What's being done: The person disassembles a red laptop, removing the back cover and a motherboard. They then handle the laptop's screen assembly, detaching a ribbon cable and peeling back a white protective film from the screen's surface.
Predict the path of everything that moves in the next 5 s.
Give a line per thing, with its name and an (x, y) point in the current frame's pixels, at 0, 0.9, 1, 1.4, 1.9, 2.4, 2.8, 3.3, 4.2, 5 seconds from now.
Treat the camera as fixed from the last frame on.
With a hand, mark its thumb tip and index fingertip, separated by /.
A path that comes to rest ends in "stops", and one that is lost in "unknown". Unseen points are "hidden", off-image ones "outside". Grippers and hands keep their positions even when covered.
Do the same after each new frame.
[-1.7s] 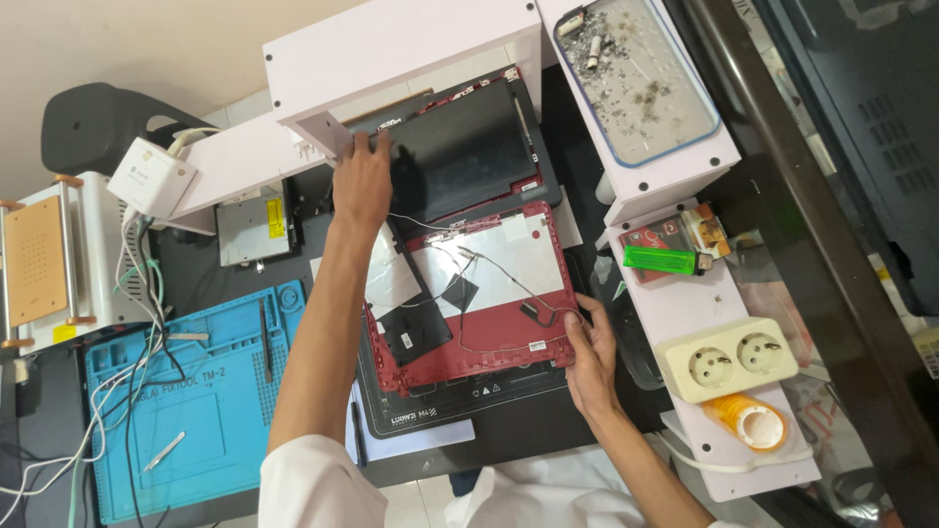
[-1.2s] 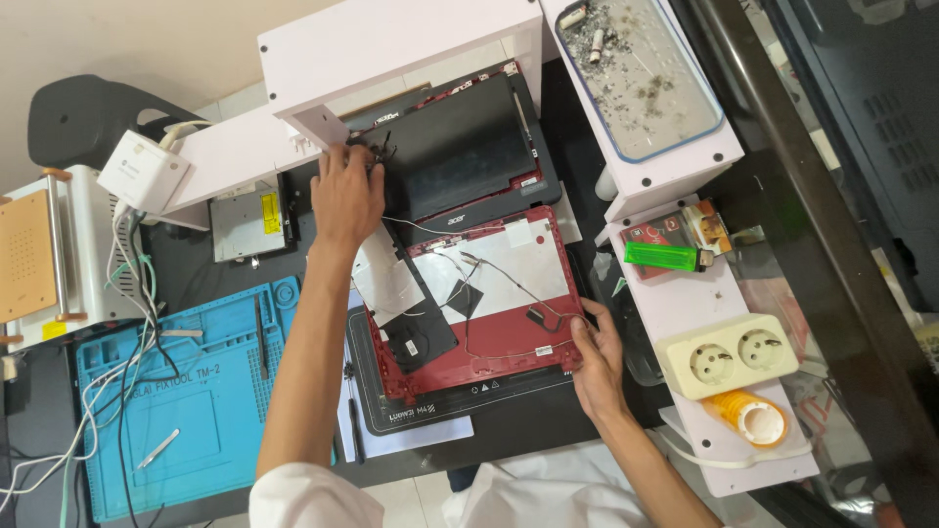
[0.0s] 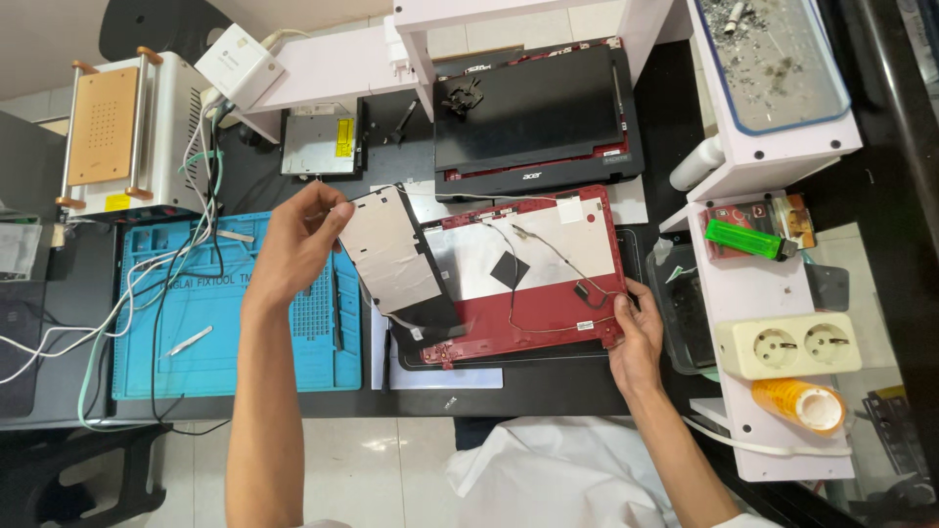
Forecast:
red laptop lid with foil lining and wires: (514, 279) (516, 306) (516, 309) (516, 318) (501, 307) (532, 295) (536, 284) stops
black cover panel with silver foil: (399, 264) (471, 147) (492, 138) (514, 114) (489, 123) stops
black Acer screen assembly: (531, 117) (531, 117) (531, 117) (531, 117) (531, 117) (531, 117) (531, 117) (552, 129) (550, 117) (546, 121)
left hand: (352, 206)/(348, 217) (381, 164)/(378, 144) (408, 161)/(404, 144) (428, 139)/(432, 132) (376, 249)/(392, 249) (440, 296)/(433, 281) (463, 209)/(440, 192) (467, 194)/(450, 176) (470, 185)/(451, 165) (456, 173)/(422, 149)
right hand: (623, 295)/(617, 281) (634, 319)/(628, 299) (636, 323)/(630, 299) (624, 349)/(613, 316) (629, 337)/(619, 303) (629, 311)/(644, 279) (643, 189)/(663, 174) (633, 157)/(636, 153) (634, 149)/(644, 136) (630, 148)/(645, 137)

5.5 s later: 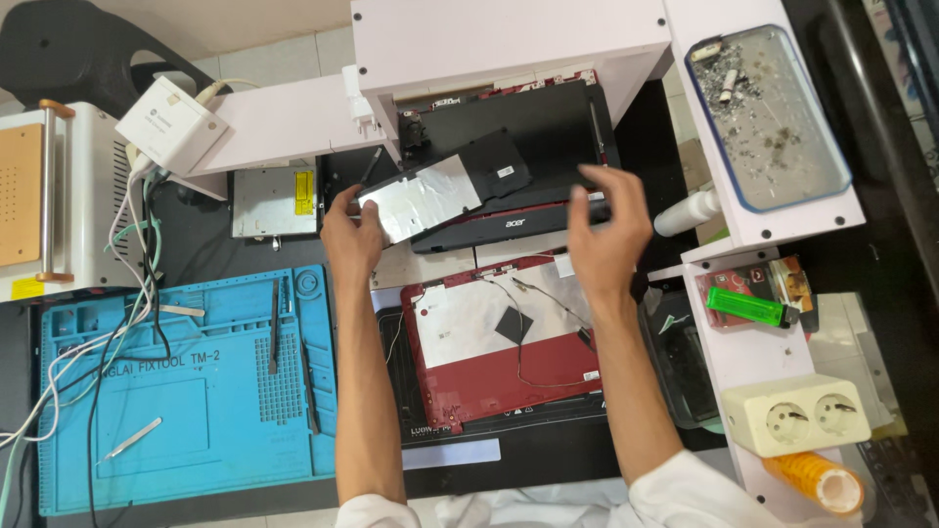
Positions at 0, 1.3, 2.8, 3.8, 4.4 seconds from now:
black cover panel with silver foil: (443, 188) (461, 222) (486, 208) (476, 187) (467, 179)
black Acer screen assembly: (511, 158) (511, 158) (514, 160) (512, 139) (544, 193)
bunch of small black hinge parts: (414, 135) (393, 182) (362, 203) stops
left hand: (375, 203)/(356, 186) (393, 196)/(377, 176) (448, 241)/(417, 209) (428, 217)/(400, 188) (381, 236)/(368, 209)
right hand: (574, 191)/(581, 167) (409, 186)/(391, 168) (591, 177)/(606, 165) (589, 167)/(600, 160) (538, 293)/(538, 273)

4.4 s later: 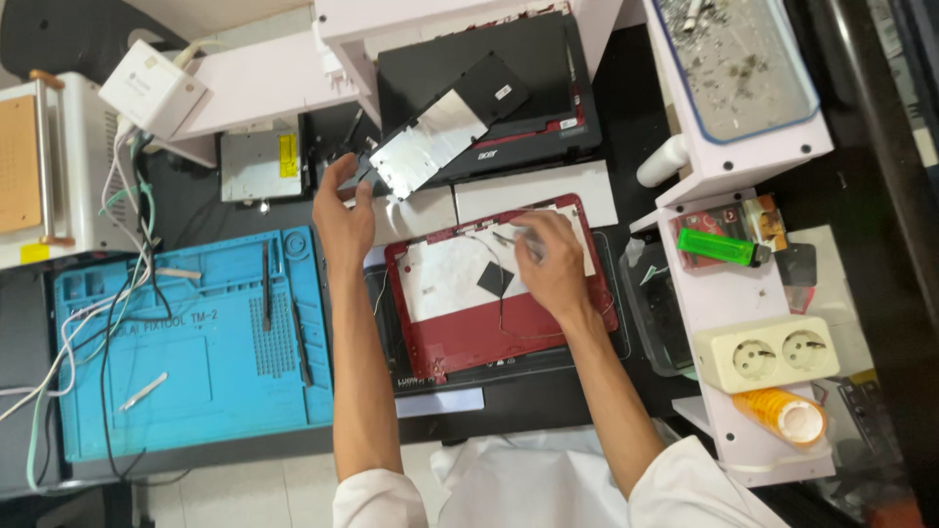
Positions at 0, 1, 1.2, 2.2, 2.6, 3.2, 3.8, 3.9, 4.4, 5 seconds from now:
red laptop lid with foil lining and wires: (499, 287) (500, 284) (502, 280) (495, 279) (496, 267) stops
left hand: (365, 187)/(351, 160) (320, 258)/(313, 259) (384, 348)/(376, 350) (420, 346)/(399, 329) (409, 316)/(397, 297) (415, 304)/(407, 290) (410, 311)/(403, 300) stops
right hand: (520, 238)/(519, 218) (494, 338)/(496, 299) (495, 327)/(498, 294) (538, 305)/(553, 268) (570, 299)/(584, 270) (577, 299)/(587, 272) (586, 297)/(587, 277) stops

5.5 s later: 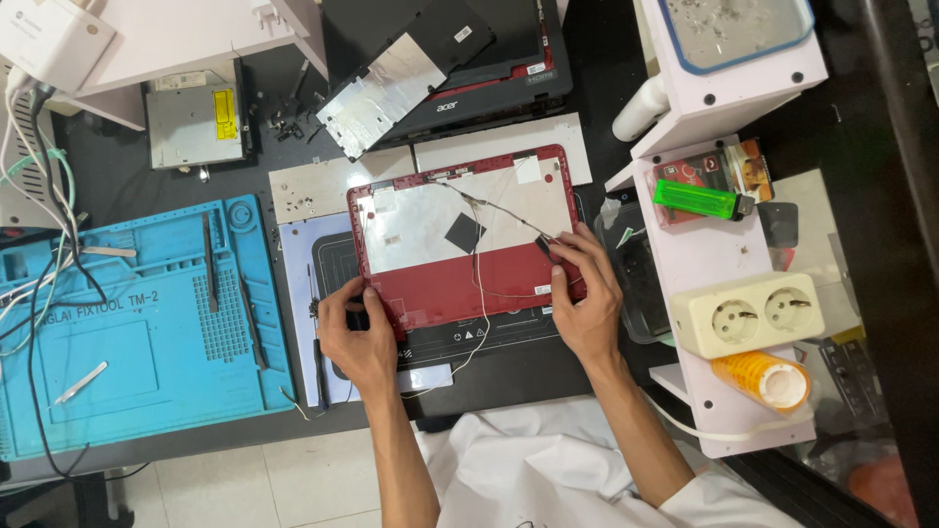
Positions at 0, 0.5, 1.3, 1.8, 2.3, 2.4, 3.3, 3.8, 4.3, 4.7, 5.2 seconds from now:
red laptop lid with foil lining and wires: (465, 239) (461, 232) (479, 215) (480, 214) (473, 219) (473, 216) (463, 231) stops
left hand: (369, 292)/(360, 279) (366, 287)/(362, 276) (445, 275)/(419, 248) (437, 270)/(417, 249) (465, 270)/(449, 258) (471, 270)/(458, 260) (386, 291)/(371, 266) (298, 387)/(282, 311) (272, 418)/(254, 373) (393, 412)/(372, 369) (269, 442)/(237, 419)
right hand: (562, 267)/(555, 248) (553, 266)/(550, 251) (578, 260)/(563, 244) (541, 282)/(544, 251) (517, 299)/(519, 292) (518, 295)/(521, 290) (595, 293)/(602, 260) (573, 332)/(583, 283) (619, 341)/(622, 299) (568, 330)/(580, 289) (579, 396)/(591, 329)

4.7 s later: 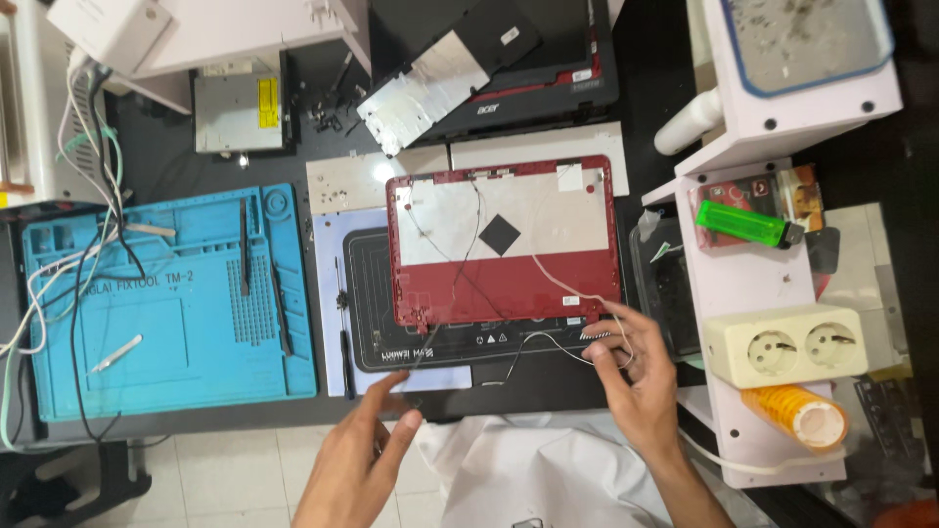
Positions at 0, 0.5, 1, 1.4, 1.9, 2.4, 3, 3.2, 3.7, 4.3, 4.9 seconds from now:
left hand: (414, 412)/(396, 366) (295, 431)/(266, 407) (477, 405)/(478, 369) (550, 437)/(560, 400) (509, 362)/(515, 336) (532, 359)/(526, 346) (512, 332)/(514, 327) (447, 320)/(454, 323) (531, 289)/(540, 291) (562, 353)/(582, 332) (409, 338)/(418, 332)
right hand: (595, 345)/(611, 304) (604, 413)/(622, 348) (596, 369)/(622, 339) (554, 356)/(554, 319) (560, 383)/(567, 358) (574, 282)/(545, 254) (546, 341)/(539, 327) (586, 302)/(633, 248) (544, 361)/(545, 265) (612, 318)/(591, 274) (620, 326)/(606, 299)

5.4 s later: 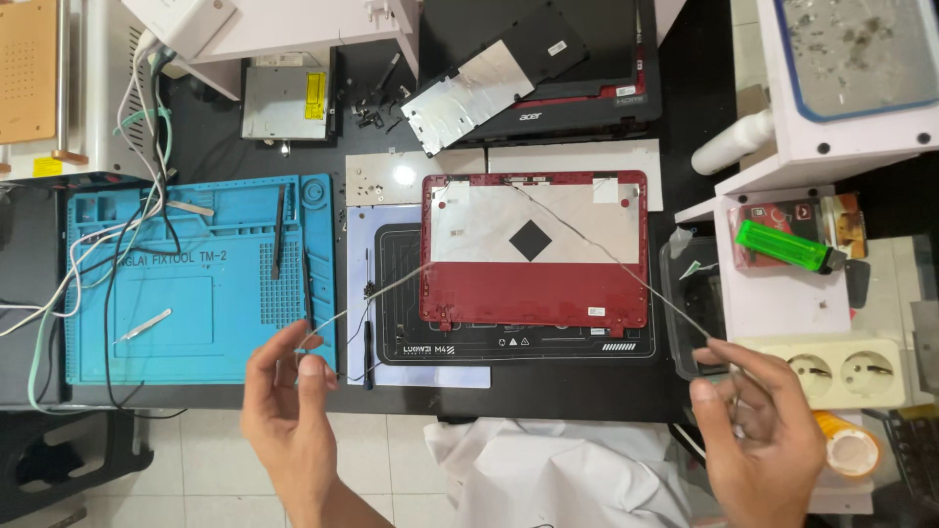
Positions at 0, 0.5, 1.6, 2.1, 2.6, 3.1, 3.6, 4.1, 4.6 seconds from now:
left hand: (315, 358)/(300, 330) (419, 369)/(407, 339) (475, 157)/(477, 153) (467, 170)/(479, 160) (474, 173)/(480, 165) (478, 191)/(487, 174) (486, 191)/(496, 172) (490, 188)/(498, 173) (495, 190)/(500, 173)
right hand: (698, 385)/(720, 342) (631, 406)/(640, 344) (510, 185)/(517, 176) (512, 179)/(518, 175) (517, 189)/(516, 176) (519, 181)/(514, 171) (521, 187)/(515, 176) (518, 180)/(514, 170) (517, 175)/(516, 164)

